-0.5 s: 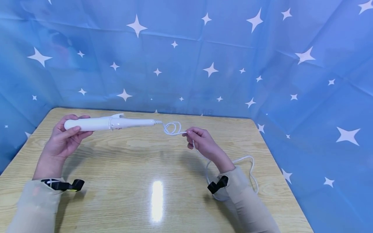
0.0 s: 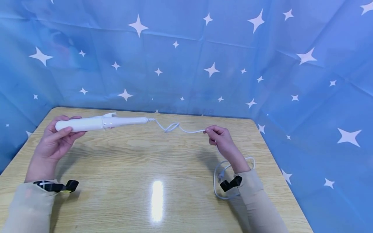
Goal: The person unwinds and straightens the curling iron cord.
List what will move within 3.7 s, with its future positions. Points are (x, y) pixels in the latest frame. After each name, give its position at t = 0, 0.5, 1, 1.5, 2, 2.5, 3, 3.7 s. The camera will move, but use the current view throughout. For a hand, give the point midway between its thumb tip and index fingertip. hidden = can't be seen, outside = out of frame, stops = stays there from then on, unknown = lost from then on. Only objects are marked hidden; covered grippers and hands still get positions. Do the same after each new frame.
white curling iron with cord: (103, 122) (105, 124) (106, 125) (111, 127) (109, 127) (95, 123) (92, 126) (85, 135)
left hand: (74, 125) (77, 125) (77, 125) (83, 127) (80, 127) (66, 125) (64, 125) (63, 130)
right hand: (210, 131) (206, 132) (201, 122) (181, 125) (182, 133) (207, 126) (201, 129) (192, 133)

